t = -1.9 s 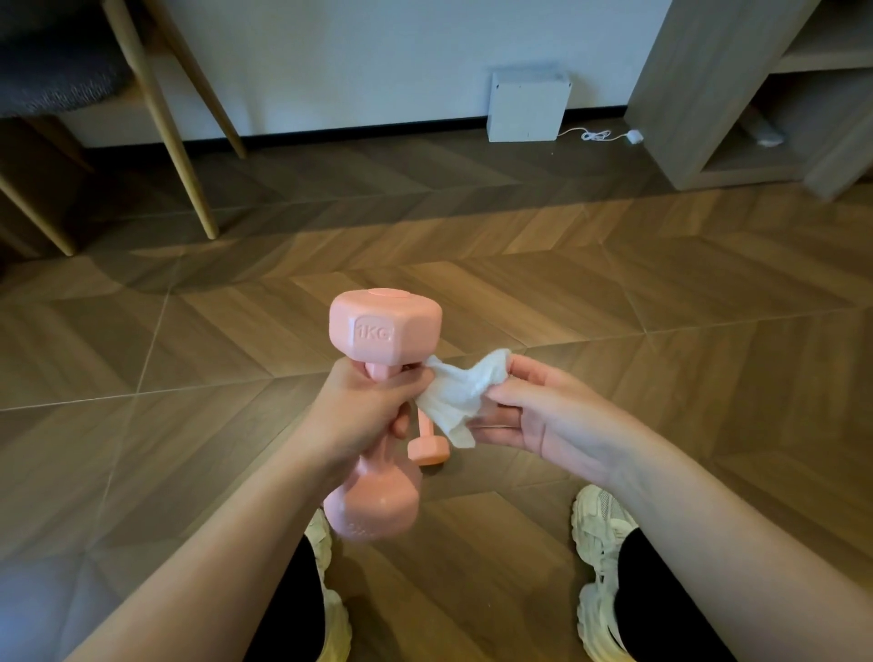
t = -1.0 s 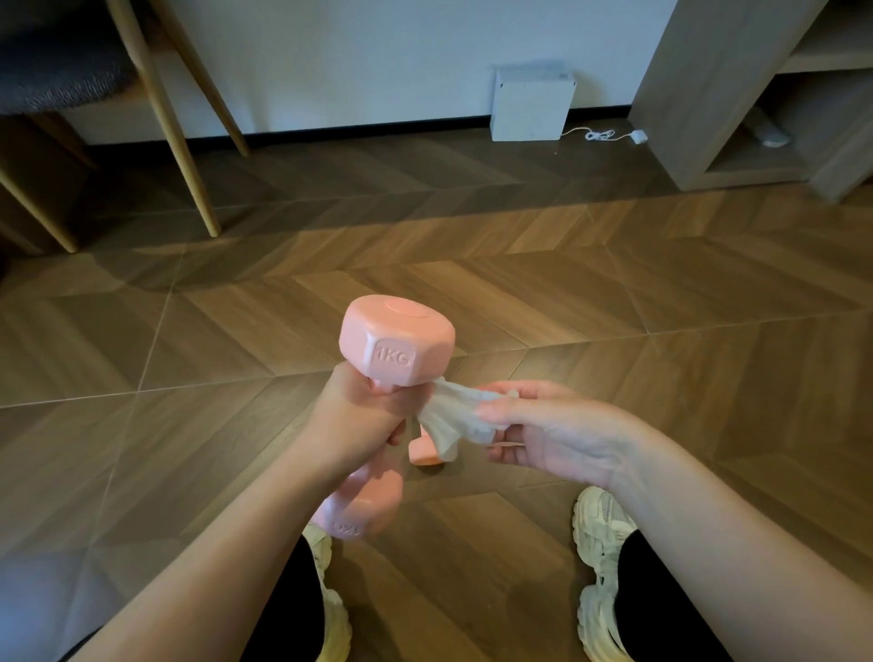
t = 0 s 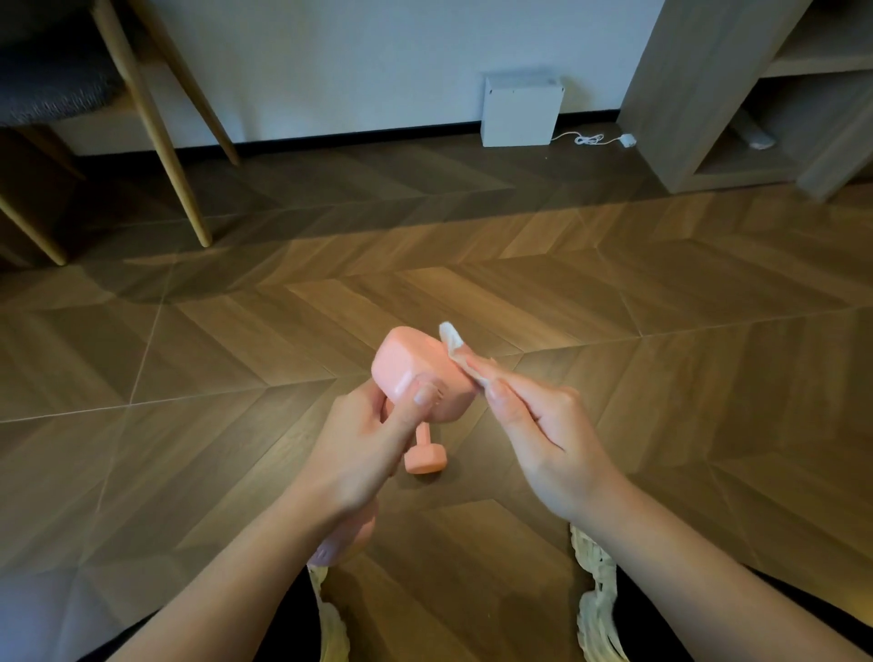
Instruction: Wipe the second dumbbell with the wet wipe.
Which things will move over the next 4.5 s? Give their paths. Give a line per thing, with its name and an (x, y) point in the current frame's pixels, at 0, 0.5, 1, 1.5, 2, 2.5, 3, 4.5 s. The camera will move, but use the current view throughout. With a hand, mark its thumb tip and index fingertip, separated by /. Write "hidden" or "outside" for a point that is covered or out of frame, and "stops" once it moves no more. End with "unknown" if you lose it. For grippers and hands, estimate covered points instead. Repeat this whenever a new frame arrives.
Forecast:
pink dumbbell: (378, 453) (378, 455) (384, 460) (389, 464) (388, 452) (380, 443) (388, 445) (398, 448)
white wet wipe: (461, 351) (458, 360) (461, 362) (465, 361) (469, 353) (465, 355) (486, 357) (497, 358)
left hand: (434, 382)/(414, 430) (471, 422)/(448, 440) (465, 412)/(435, 445) (451, 398)/(432, 441) (437, 368)/(422, 436) (421, 350)/(426, 416) (427, 354)/(423, 427) (441, 356)/(422, 430)
right hand: (486, 380)/(456, 346) (486, 375)/(450, 355) (491, 383)/(453, 358) (493, 380)/(460, 353) (494, 379)/(465, 344) (499, 390)/(472, 346) (516, 382)/(480, 352) (522, 381)/(489, 358)

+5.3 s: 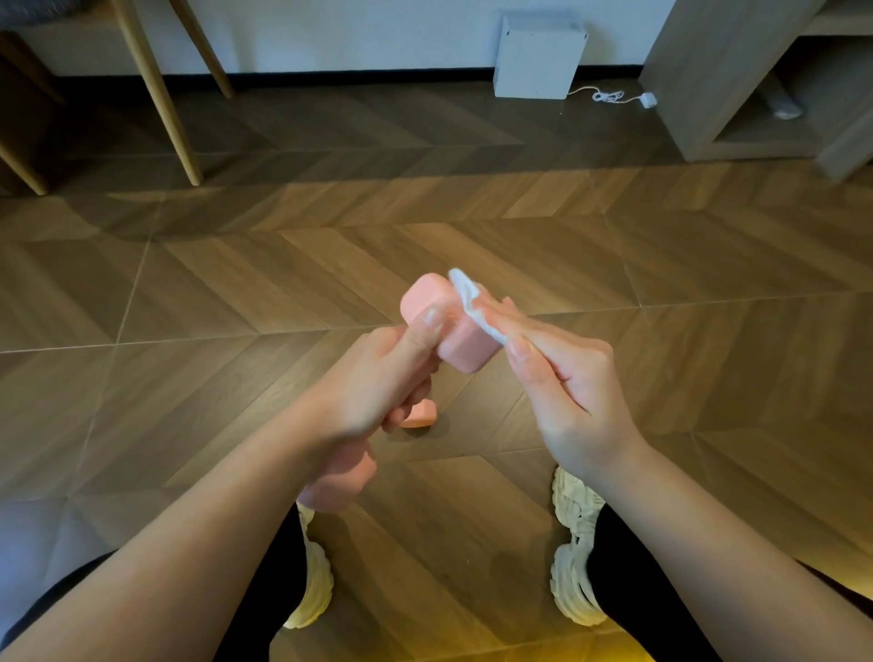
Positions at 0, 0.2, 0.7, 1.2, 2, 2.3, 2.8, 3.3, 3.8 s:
pink dumbbell: (391, 401) (399, 416) (379, 404) (357, 325) (353, 311) (355, 317) (343, 315) (331, 324) (334, 322)
white wet wipe: (473, 304) (465, 295) (482, 325) (498, 355) (447, 362) (434, 371) (415, 381) (401, 402) (429, 371)
left hand: (449, 304)/(424, 376) (477, 342)/(443, 396) (462, 363)/(415, 399) (359, 263)/(356, 289) (356, 245)/(342, 279) (344, 248)/(338, 285) (324, 237)/(320, 274) (317, 266)/(304, 295) (320, 263)/(307, 294)
right hand: (508, 335)/(478, 297) (484, 331)/(458, 298) (454, 405)/(446, 400) (445, 373)/(431, 331) (442, 330)/(401, 352) (425, 333)/(406, 353) (412, 382)/(417, 318) (389, 403)/(406, 323) (425, 337)/(405, 328)

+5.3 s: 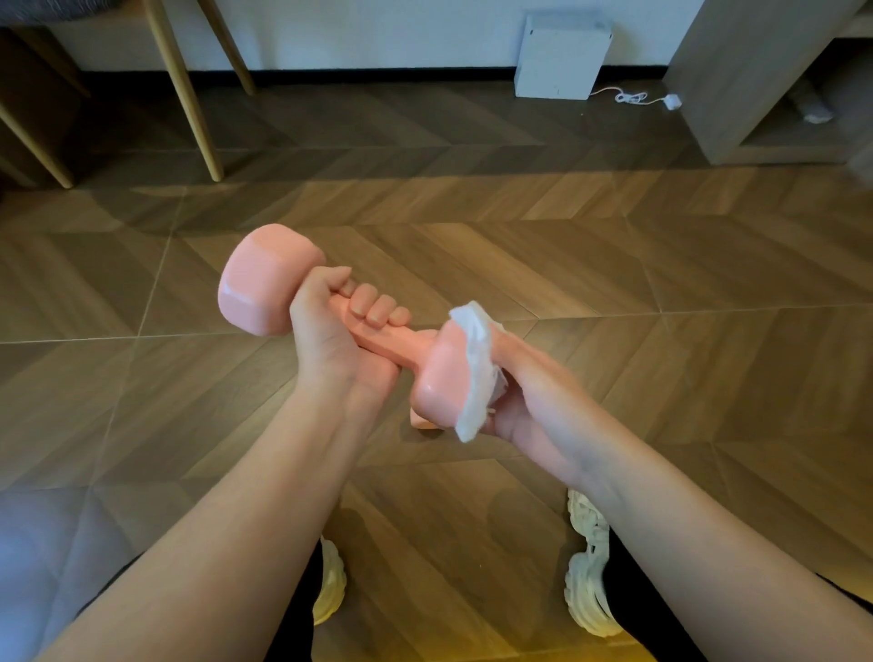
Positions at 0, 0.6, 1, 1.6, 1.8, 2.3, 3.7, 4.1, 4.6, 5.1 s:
pink dumbbell: (368, 329) (368, 327) (375, 325) (376, 328) (386, 322) (379, 332) (376, 325) (375, 337) (371, 358) (377, 353)
white wet wipe: (477, 370) (457, 377) (469, 392) (468, 383) (464, 387) (468, 386) (471, 393) (457, 392) (469, 426) (465, 416)
left hand: (353, 273)/(342, 296) (357, 263)/(342, 293) (368, 261)/(350, 289) (368, 265)/(350, 293) (381, 256)/(371, 286) (370, 270)/(353, 298) (364, 261)/(348, 288) (361, 263)/(351, 296) (360, 287)/(344, 314) (374, 288)/(356, 317)
right hand: (468, 332)/(436, 337) (447, 350)/(434, 338) (458, 367)/(434, 343) (450, 349)/(439, 348) (444, 365)/(448, 339) (454, 343)/(441, 345) (452, 373)/(435, 345) (448, 355)/(445, 335) (451, 402)/(451, 348) (475, 366)/(446, 358)

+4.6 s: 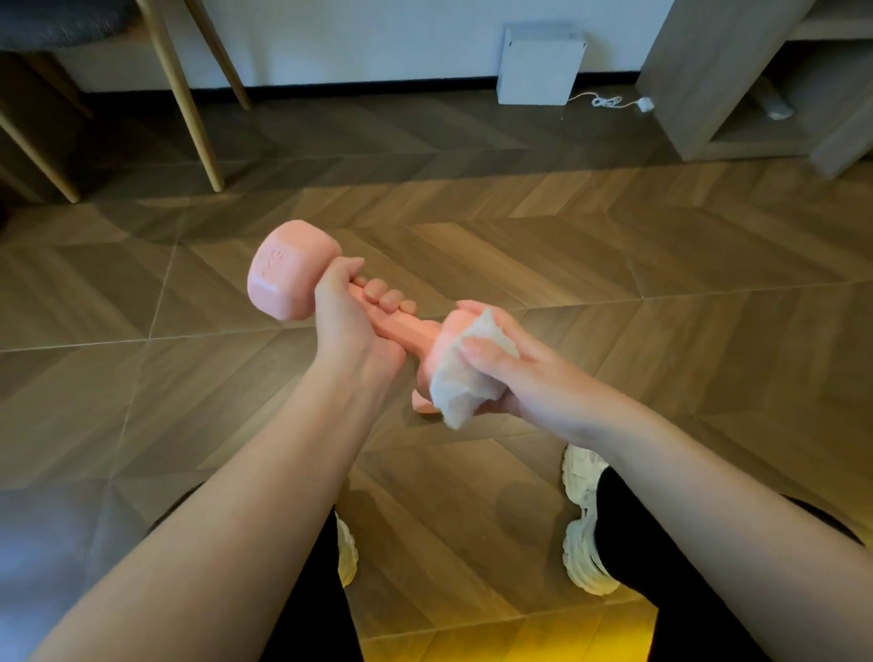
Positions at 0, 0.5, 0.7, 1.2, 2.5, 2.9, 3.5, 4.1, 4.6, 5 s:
pink dumbbell: (382, 318) (387, 315) (390, 321) (396, 319) (391, 308) (397, 305) (386, 313) (387, 313) (390, 305) (384, 303)
white wet wipe: (467, 369) (463, 365) (462, 375) (473, 367) (461, 367) (479, 351) (471, 362) (475, 365) (452, 362) (476, 355)
left hand: (370, 261)/(358, 283) (381, 262)/(368, 284) (381, 265)/(366, 289) (393, 265)/(378, 287) (385, 254)/(374, 284) (395, 249)/(384, 273) (374, 261)/(362, 282) (374, 258)/(363, 280) (387, 255)/(374, 281) (375, 250)/(361, 275)
right hand: (451, 345)/(449, 308) (470, 318)/(445, 321) (469, 341)/(436, 338) (473, 339)/(440, 345) (454, 365)/(441, 340) (480, 320)/(448, 329) (463, 354)/(448, 317) (466, 352)/(455, 313) (444, 358)/(453, 312) (482, 338)/(459, 310)

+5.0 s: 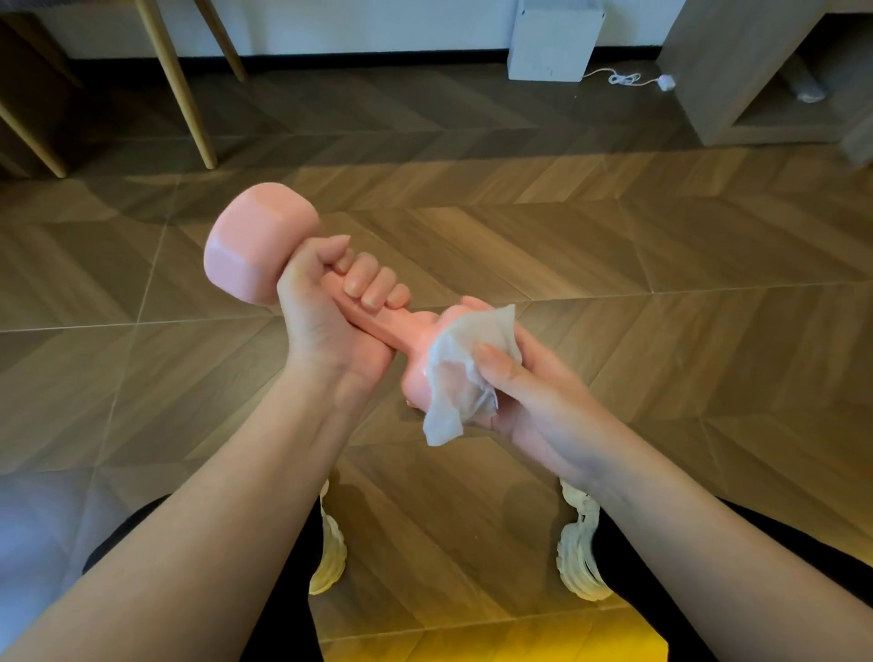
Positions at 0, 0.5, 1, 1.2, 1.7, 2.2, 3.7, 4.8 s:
white wet wipe: (465, 367) (453, 368) (441, 379) (464, 343) (464, 341) (465, 344) (453, 375) (466, 363)
left hand: (354, 246)/(335, 275) (373, 260)/(358, 290) (356, 264)/(341, 290) (364, 253)/(349, 279) (365, 253)/(350, 277) (365, 238)/(350, 265) (350, 257)/(340, 280) (370, 252)/(366, 276)
right hand: (471, 351)/(449, 314) (441, 349)/(449, 323) (435, 371)/(443, 317) (470, 321)/(450, 309) (461, 318)/(449, 303) (463, 314)/(457, 301) (450, 368)/(451, 293) (458, 356)/(454, 315)

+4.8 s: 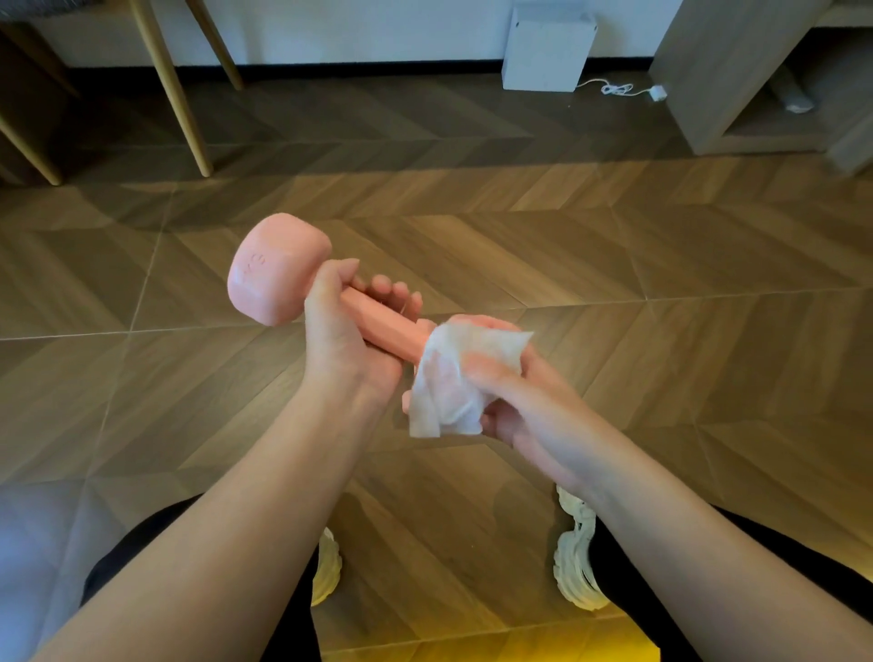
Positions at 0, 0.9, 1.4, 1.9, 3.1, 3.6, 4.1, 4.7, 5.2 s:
pink dumbbell: (372, 319) (373, 317) (367, 308) (364, 306) (365, 304) (420, 330) (419, 333) (402, 339) (413, 355)
white wet wipe: (461, 374) (461, 353) (458, 354) (446, 353) (453, 360) (454, 401) (462, 408) (442, 419) (450, 416)
left hand: (365, 263)/(361, 287) (364, 267)/(351, 292) (360, 254)/(348, 282) (361, 249)/(351, 282) (364, 247)/(350, 278) (462, 289)/(427, 310) (457, 295)/(425, 310) (439, 298)/(403, 315) (448, 316)/(421, 329)
right hand: (453, 367)/(449, 325) (462, 342)/(458, 318) (450, 332)/(448, 323) (438, 345)/(459, 303) (472, 351)/(458, 304) (460, 372)/(440, 365) (466, 360)/(480, 334) (441, 460)/(449, 397) (438, 474)/(451, 412)

